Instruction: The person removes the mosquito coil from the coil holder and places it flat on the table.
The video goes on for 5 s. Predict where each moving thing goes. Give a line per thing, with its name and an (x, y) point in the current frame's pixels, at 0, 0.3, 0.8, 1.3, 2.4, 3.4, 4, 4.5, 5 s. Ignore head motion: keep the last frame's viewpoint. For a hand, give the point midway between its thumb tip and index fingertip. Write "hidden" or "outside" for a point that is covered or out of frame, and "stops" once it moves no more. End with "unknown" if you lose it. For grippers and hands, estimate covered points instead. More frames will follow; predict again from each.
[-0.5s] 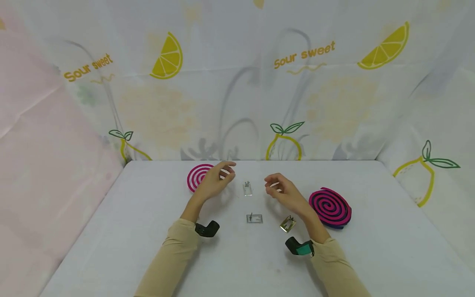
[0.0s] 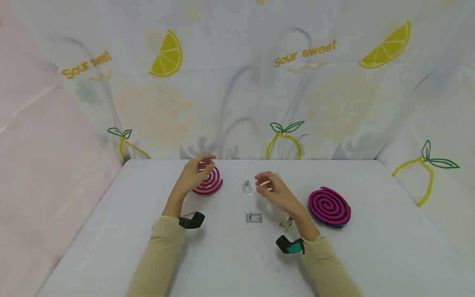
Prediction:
single pink spiral mosquito coil: (206, 178) (206, 178) (206, 178) (204, 178) (202, 180) (203, 175) (213, 173) (221, 172) (232, 173)
left hand: (210, 162) (197, 159) (187, 163) (189, 167) (184, 171) (183, 167) (193, 165) (202, 163) (213, 166)
right hand: (252, 184) (238, 184) (217, 185) (213, 188) (213, 187) (214, 181) (226, 174) (234, 173) (245, 174)

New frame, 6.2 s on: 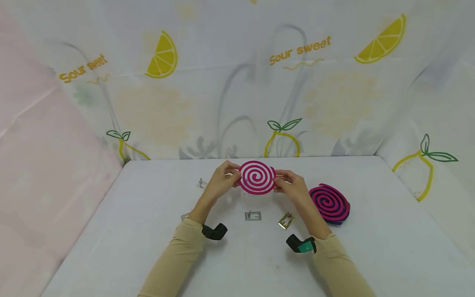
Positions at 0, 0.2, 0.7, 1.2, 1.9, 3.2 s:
single pink spiral mosquito coil: (257, 177) (261, 177) (272, 178) (286, 178) (304, 182) (323, 193)
left hand: (237, 171) (241, 171) (252, 173) (265, 174) (283, 178) (301, 190)
right hand: (271, 176) (275, 176) (287, 177) (301, 176) (320, 180) (337, 193)

